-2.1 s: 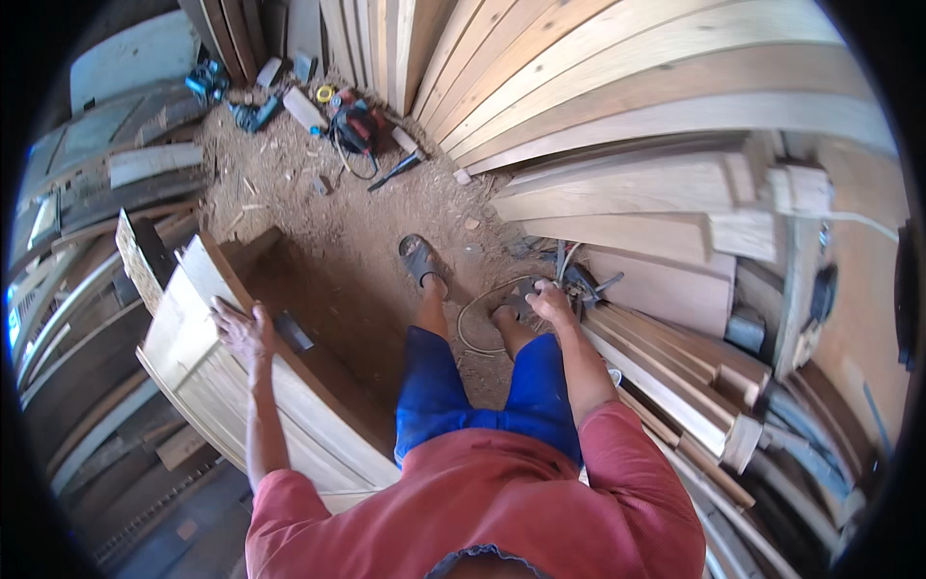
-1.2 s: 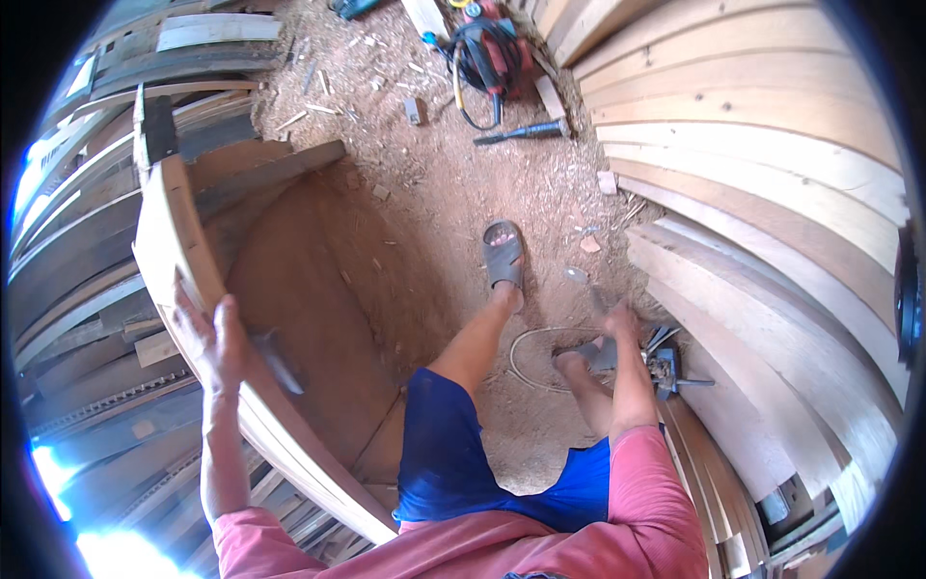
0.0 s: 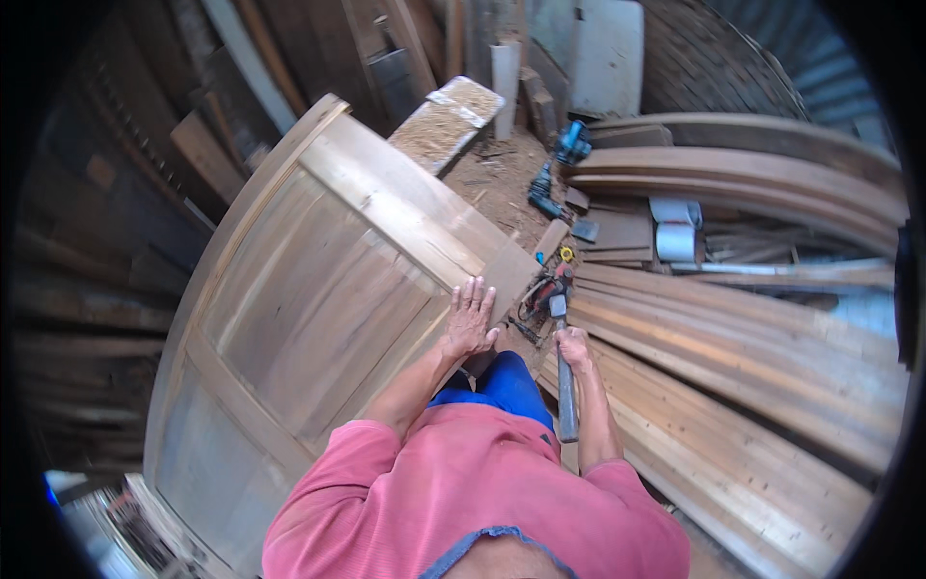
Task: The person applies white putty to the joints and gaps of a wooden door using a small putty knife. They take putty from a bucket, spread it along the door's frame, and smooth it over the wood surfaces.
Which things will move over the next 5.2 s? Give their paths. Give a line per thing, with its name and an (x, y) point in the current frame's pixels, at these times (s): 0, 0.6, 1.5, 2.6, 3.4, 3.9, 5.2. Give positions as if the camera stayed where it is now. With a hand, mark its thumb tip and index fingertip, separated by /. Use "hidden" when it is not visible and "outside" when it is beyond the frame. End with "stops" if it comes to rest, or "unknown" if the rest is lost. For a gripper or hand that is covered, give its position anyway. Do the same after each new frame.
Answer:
square-headed hammer: (563, 347) (518, 177) (506, 188) (501, 206) (341, 458) (293, 486) (222, 572)
long wooden door stile: (422, 355) (422, 355) (343, 474) (320, 494) (299, 395) stops
left hand: (497, 331)/(489, 288) (510, 322)/(476, 286) (502, 308)/(478, 286) (456, 376)/(433, 350) (448, 516)/(447, 514) (395, 538)/(399, 533) outside/(328, 574)
right hand: (558, 333)/(557, 341) (531, 193)/(537, 191) (538, 206)/(540, 201) (483, 223)/(487, 221) (338, 469)/(340, 463) (293, 500)/(296, 494) (218, 574)/(219, 571)

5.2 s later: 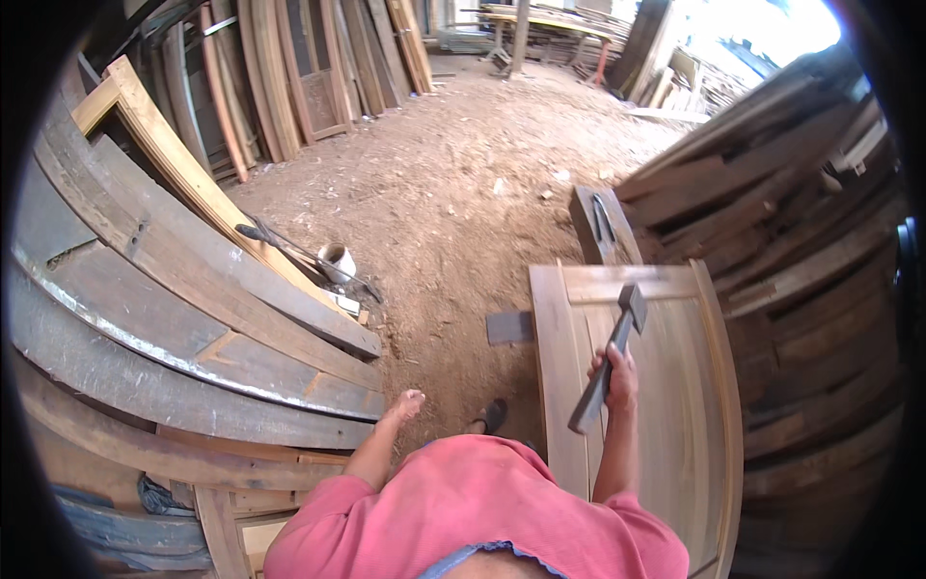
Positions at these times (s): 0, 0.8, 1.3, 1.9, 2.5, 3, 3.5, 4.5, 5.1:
square-headed hammer: (611, 355) (595, 300) (581, 285) (593, 276) (601, 275) (594, 273) (578, 269) (617, 315) (621, 287)
long wooden door stile: (563, 405) (563, 405) (563, 405) (567, 382) (560, 384) (552, 386) (525, 379) (533, 400) (536, 404)
left hand: (425, 395)/(424, 395) (545, 323)/(536, 322) (536, 329)/(532, 328) (549, 301)/(542, 305) (543, 304)/(535, 307) (538, 299)/(531, 304) (500, 296)/(494, 297) (518, 256)/(515, 254) (515, 299)/(509, 303)
right hand: (616, 345)/(612, 344) (596, 300)/(600, 296) (588, 295)/(588, 291) (592, 286)/(602, 285) (598, 284)/(604, 282) (586, 284)/(594, 282) (579, 280)/(586, 281) (614, 325)/(611, 332) (617, 402)/(624, 412)

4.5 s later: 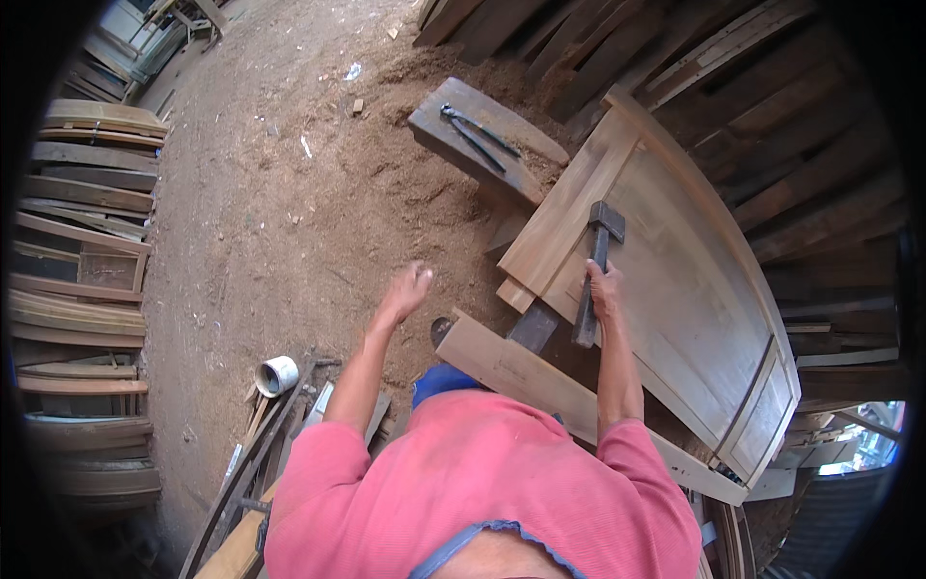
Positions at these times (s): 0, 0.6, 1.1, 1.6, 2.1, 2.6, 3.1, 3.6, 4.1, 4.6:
square-headed hammer: (596, 268) (570, 217) stops
long wooden door stile: (579, 405) (584, 407) (608, 424) (628, 440) (636, 442) (637, 438) (633, 438) (632, 437) (630, 440) (630, 445)
left hand: (431, 277)/(420, 265) (475, 324)/(466, 319) (464, 310)/(447, 306) (430, 277)/(426, 285) (423, 268)/(414, 272) (438, 254)/(421, 264) (433, 251)/(419, 258) (427, 251)/(411, 251) (443, 254)/(422, 263) (376, 240)/(380, 241)
right hand: (588, 260)/(588, 265) (631, 312)/(639, 308) (644, 453)/(633, 475) (647, 451)/(635, 447) (650, 452)/(631, 449) (649, 449)/(628, 448) (651, 454)/(640, 447) (655, 454)/(645, 447) (653, 457)/(643, 451) (663, 470)/(657, 448)

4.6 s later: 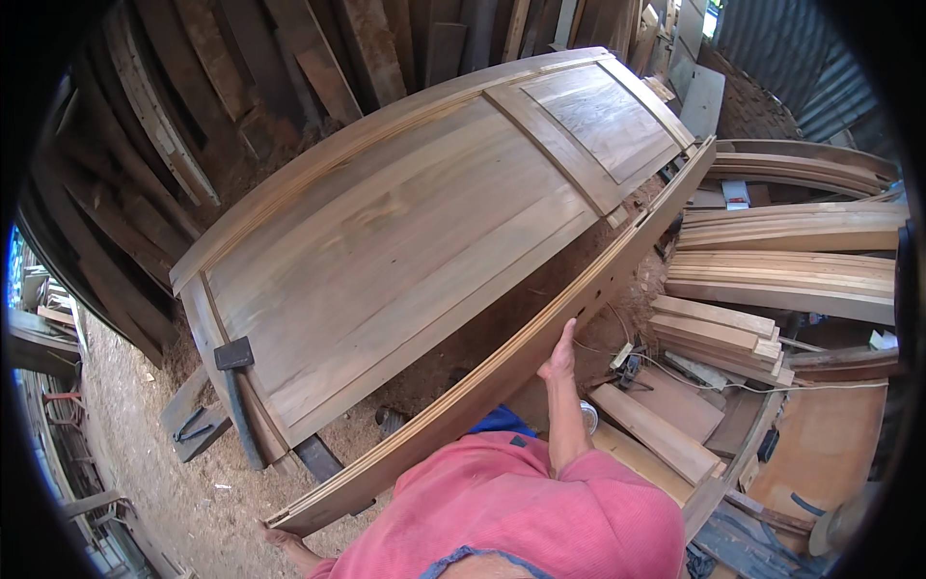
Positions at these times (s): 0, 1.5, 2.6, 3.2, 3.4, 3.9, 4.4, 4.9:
square-headed hammer: (237, 395) (236, 391) (210, 353) (210, 353) (210, 353) hidden hidden hidden
long wooden door stile: (521, 355) (413, 385) (443, 302) (635, 168) stops
left hand: (253, 518)/(262, 509) (269, 486)/(276, 485) (223, 412)/(216, 420) (492, 340)/(486, 316) (530, 332)/(530, 309) (568, 330)/(569, 321) (540, 366)/(539, 359) (574, 389)/(574, 399)
right hand: (574, 320)/(547, 314) (231, 388)/(231, 372) (440, 323)/(438, 316) (543, 374)/(538, 358) (591, 358)/(588, 351) (575, 422)/(570, 426) (565, 434)/(556, 439) (567, 413)/(555, 424)

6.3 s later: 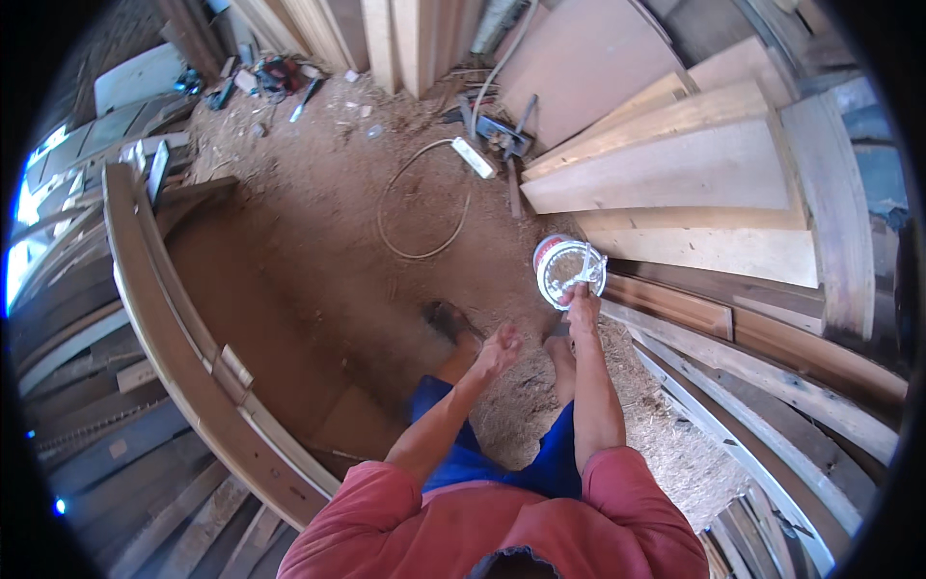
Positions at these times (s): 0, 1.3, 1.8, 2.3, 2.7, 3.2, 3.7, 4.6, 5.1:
white putty bucket with red label: (566, 271) (183, 512) (201, 449) (193, 305) (148, 204) (117, 119) (114, 109) (68, 262) (90, 255)
round white bucket lid: (573, 274) (118, 531) (137, 480) (124, 334) (75, 237) (67, 142) (62, 137) (52, 271) (79, 263)
small putty knife: (586, 271) hidden hidden (145, 172) (117, 91) (118, 48) (106, 63) (52, 242) (90, 213)
left hand: (516, 337)/(514, 331) (251, 380)/(288, 353) (264, 331)/(295, 310) (244, 308)/(227, 277) (187, 218)/(177, 210) (131, 149)/(132, 145) (147, 174)/(159, 166) (83, 275)/(94, 272) (100, 279)/(108, 284)

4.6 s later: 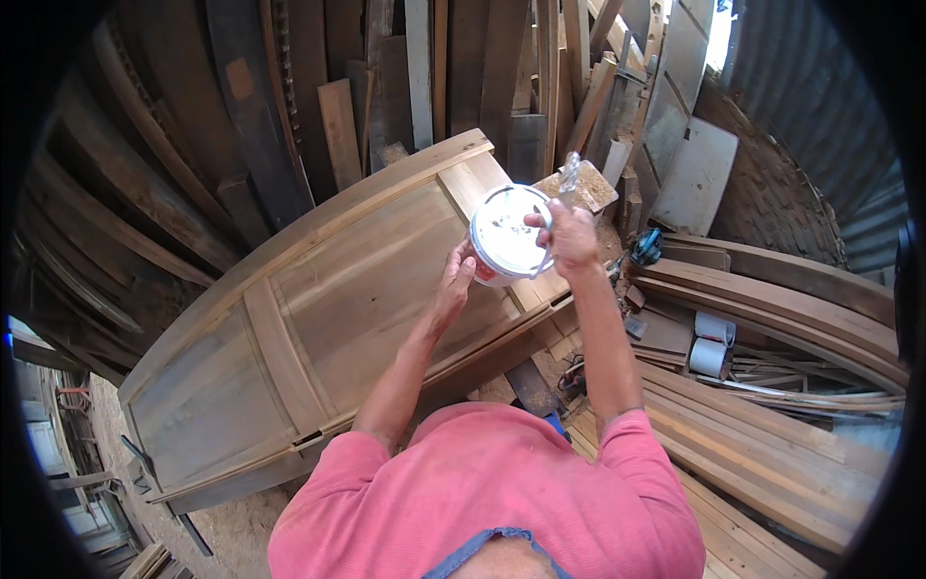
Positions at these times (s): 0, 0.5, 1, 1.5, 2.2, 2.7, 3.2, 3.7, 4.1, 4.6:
white putty bucket with red label: (508, 242) (500, 227) (499, 223) (501, 218) (517, 201) (490, 236) (497, 241) (499, 240) (497, 249) (500, 249)
round white bucket lid: (514, 229) (499, 218) (499, 214) (499, 202) (617, 162) (614, 192) (507, 185) stops
small putty knife: (569, 181) (564, 202) (555, 206) (553, 205) (656, 166) (647, 183) (546, 206) (547, 203) (499, 225) (483, 237)
left hand: (473, 257)/(472, 242) (459, 232)/(451, 218) (458, 226)/(455, 211) (464, 221)/(457, 208) (460, 105)/(460, 88) (441, 219)/(438, 215) (453, 240)/(449, 234) (454, 242)/(456, 239) (461, 260)/(462, 258) (471, 365)/(459, 336)
right hand: (552, 200)/(540, 206) (562, 211)/(565, 218) (550, 225)/(544, 228) (549, 224)/(546, 229) (646, 175)/(646, 177) (639, 198)/(640, 206) (543, 213)/(548, 215) (567, 209)/(561, 197) (517, 230)/(513, 230) (491, 237)/(484, 232)

